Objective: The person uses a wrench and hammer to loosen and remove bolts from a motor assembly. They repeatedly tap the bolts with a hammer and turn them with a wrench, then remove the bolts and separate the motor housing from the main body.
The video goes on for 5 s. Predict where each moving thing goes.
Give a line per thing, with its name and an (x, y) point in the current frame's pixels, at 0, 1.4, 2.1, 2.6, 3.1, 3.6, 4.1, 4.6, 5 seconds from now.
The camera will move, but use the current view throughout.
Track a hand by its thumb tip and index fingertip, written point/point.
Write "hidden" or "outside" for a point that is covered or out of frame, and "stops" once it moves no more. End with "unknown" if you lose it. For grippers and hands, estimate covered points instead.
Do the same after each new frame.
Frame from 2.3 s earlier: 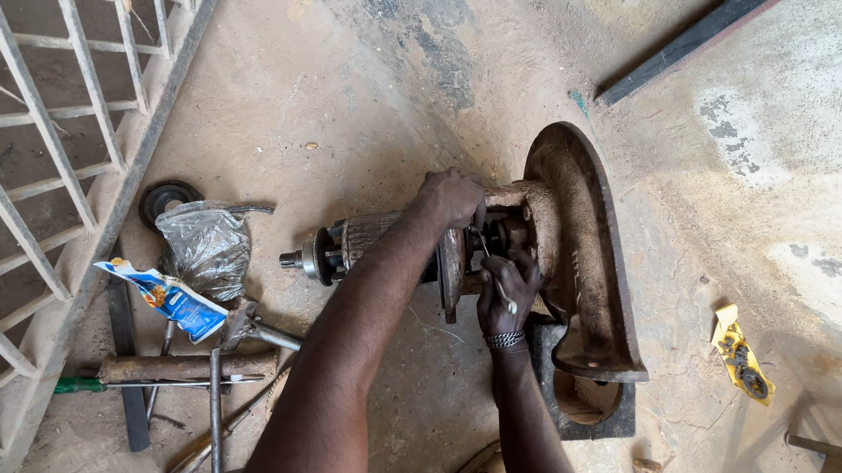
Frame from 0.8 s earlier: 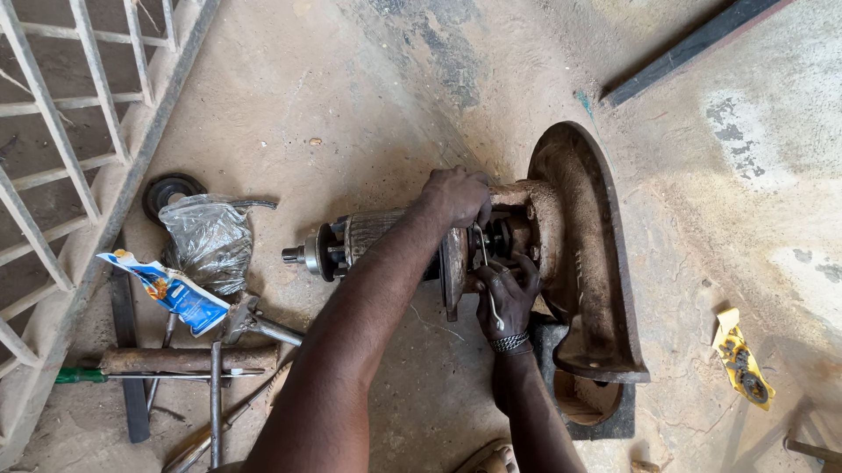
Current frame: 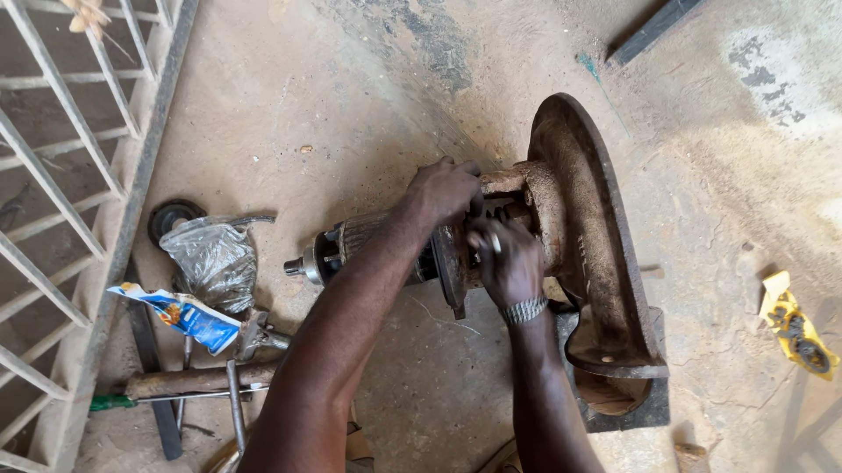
silver ring wrench: (493, 240) (468, 291) (471, 285) (466, 287) (469, 285) (524, 263) (485, 268) (487, 251) (495, 217)
left hand: (455, 216)/(469, 208) (440, 190)/(455, 197) (443, 194)/(461, 195) (442, 191)/(459, 195) (442, 191)/(455, 196) (458, 200)/(471, 200) (456, 220)/(476, 222) (466, 216)/(476, 210) (488, 209)/(501, 197)
right hand: (477, 227)/(476, 225) (434, 337)/(430, 332) (433, 331)/(430, 317) (425, 332)/(425, 319) (436, 336)/(426, 325) (515, 304)/(505, 291) (489, 288)/(487, 282) (488, 253)/(493, 244) (484, 213)/(491, 212)

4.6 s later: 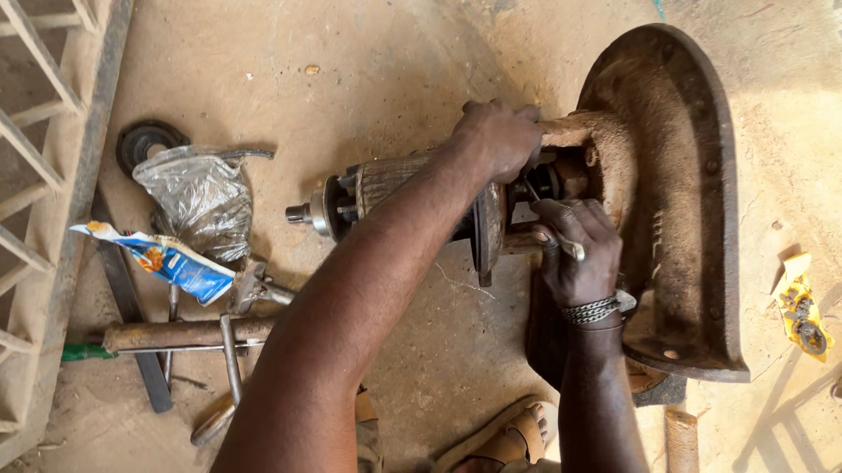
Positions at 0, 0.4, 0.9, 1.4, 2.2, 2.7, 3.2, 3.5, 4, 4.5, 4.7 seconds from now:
silver ring wrench: (553, 221) (566, 178) (595, 181) (537, 238) (556, 206) (584, 211) (426, 332) (405, 346) (418, 362) stops
metal-handled hammer: (266, 289) (266, 289) (266, 289) (266, 289) (266, 289) (266, 289) (266, 289) (266, 289) (262, 288) (379, 367) (509, 379)
left hand: (502, 170)/(513, 164) (528, 164)/(545, 151) (510, 162)/(537, 150) (506, 177)/(517, 171) (514, 156)/(538, 142) (523, 143)/(528, 132) (495, 141)/(508, 144) (500, 140)/(516, 136) (503, 142)/(513, 141) (488, 163)/(504, 163) (478, 175)/(488, 172)
right hand: (538, 219)/(541, 209) (538, 171)/(542, 169) (574, 165)/(574, 170) (530, 251)/(531, 238) (537, 185)/(538, 191) (580, 211)/(575, 210) (423, 340)/(438, 347) (403, 347)/(415, 343) (302, 334)/(299, 305) (369, 404)/(358, 363) (469, 394)/(485, 341)

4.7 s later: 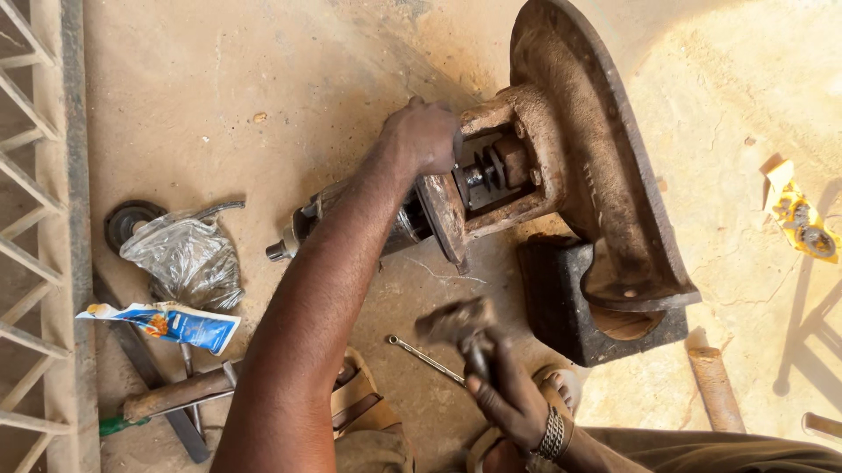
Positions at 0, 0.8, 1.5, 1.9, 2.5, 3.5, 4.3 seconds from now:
metal-handled hammer: (474, 352) (495, 222) (492, 226) (507, 344) (471, 378) (451, 419) (486, 386)
long steel rod: (232, 376) (232, 376) (232, 376) (232, 376) (232, 376) (323, 200) (443, 84)
left hand: (432, 173)/(441, 167) (438, 165)/(439, 153) (437, 163)/(437, 157) (465, 126)/(456, 103) (266, 389)/(239, 386) (50, 114)/(231, 203) outside/(427, 49)
right hand: (471, 378)/(477, 325) (496, 232)/(546, 176) (496, 241)/(549, 181) (516, 365)/(541, 285) (501, 398)/(481, 386) (432, 429)/(411, 411) (447, 393)/(470, 311)

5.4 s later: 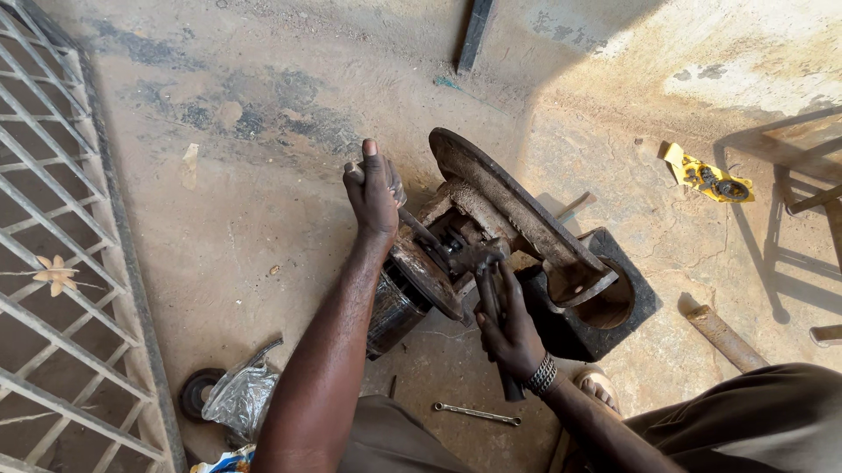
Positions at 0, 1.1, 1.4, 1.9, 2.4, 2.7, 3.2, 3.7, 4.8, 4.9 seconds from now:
metal-handled hammer: (489, 296) (487, 240) (485, 242) (494, 213) (469, 258) (487, 253) (499, 228) (473, 264) (480, 273) (490, 274)
long steel rod: (401, 213) (382, 221) (386, 216) (376, 217) (354, 225) (369, 216) (382, 216) (355, 219) stops
left hand: (367, 143)/(375, 187) (343, 162)/(358, 202) (348, 157)/(364, 196) (338, 161)/(355, 198) (303, 175)/(326, 208) (325, 160)/(341, 196) (354, 158)/(363, 200) (320, 173)/(337, 209) (314, 168)/(334, 207) (304, 164)/(325, 202)
right hand: (482, 317)/(503, 261) (481, 257)/(498, 198) (479, 261)/(499, 203) (486, 235)/(515, 178) (462, 269)/(471, 219) (480, 270)/(496, 218) (493, 255)/(522, 198) (464, 285)/(469, 233) (470, 287)/(477, 238) (483, 288)/(493, 237)

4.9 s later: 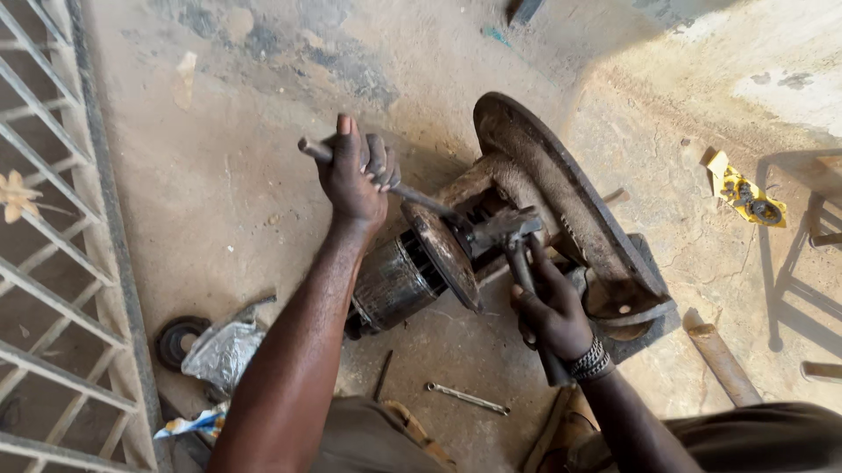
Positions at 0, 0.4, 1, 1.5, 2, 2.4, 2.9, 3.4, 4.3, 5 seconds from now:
metal-handled hammer: (522, 272) (545, 278) (513, 246) (593, 272) (608, 257) (531, 246) (573, 261) (535, 250) (570, 231) (579, 263)
long steel rod: (388, 185) (426, 190) (408, 190) (442, 195) (434, 190) (417, 202) (426, 193) (408, 196) (415, 196) (424, 195)
left hand: (340, 114)/(355, 164) (411, 119)/(408, 169) (401, 132)/(395, 178) (417, 129)/(418, 181) (411, 113)/(412, 165) (399, 123)/(393, 174) (408, 125)/(401, 175) (388, 132)/(387, 181) (394, 132)/(391, 180) (412, 129)/(402, 176)
right hand: (513, 287)/(531, 231) (523, 302)/(545, 243) (494, 261)/(523, 201) (525, 306)/(548, 246) (536, 291)/(571, 231) (491, 269)/(498, 208) (515, 294)/(539, 239) (493, 272)/(485, 271) (504, 255)/(497, 251) (527, 299)/(521, 300)

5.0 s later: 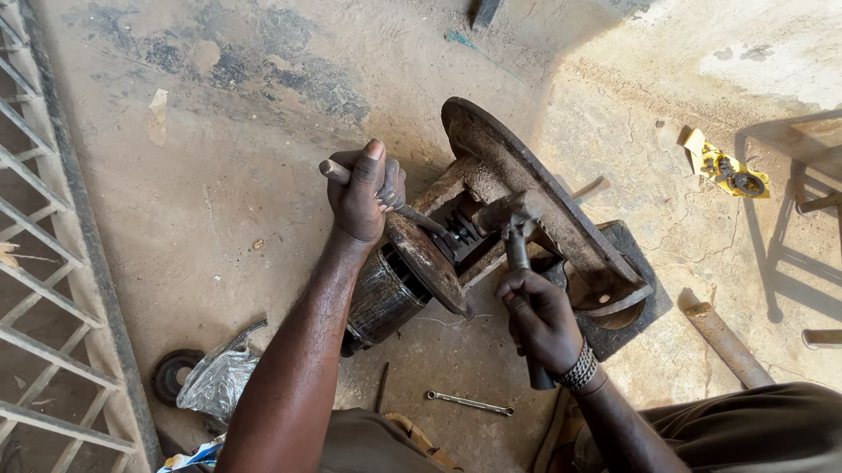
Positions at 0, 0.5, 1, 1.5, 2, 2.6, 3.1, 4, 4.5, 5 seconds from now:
silver ring wrench: (468, 403) (468, 403) (468, 403) (468, 403) (468, 403) (468, 403) (471, 402) (482, 281) (493, 238) (472, 292)
metal-handled hammer: (518, 260) (496, 249) (563, 222) (507, 267) (413, 403) (395, 406) stops
long steel rod: (392, 205) (377, 197) (401, 203) (379, 189) (413, 287) (368, 366) (435, 332) (408, 356) stops
left hand: (371, 142)/(369, 188) (344, 138)/(349, 188) (390, 140)/(379, 190) (333, 127)/(336, 179) (443, 290)/(405, 316) (418, 347)/(395, 361) (447, 328)/(427, 320) (438, 217)/(446, 214) (498, 223)/(488, 197) (426, 258)/(432, 225)
right hand: (510, 296)/(504, 298) (486, 278)/(481, 283) (547, 270)/(538, 275) (503, 314)/(498, 317) (427, 416)/(418, 415) (435, 400)/(427, 376) (458, 399)/(453, 387) (484, 302)/(476, 286) (473, 244)/(478, 242) (469, 266)/(458, 255)

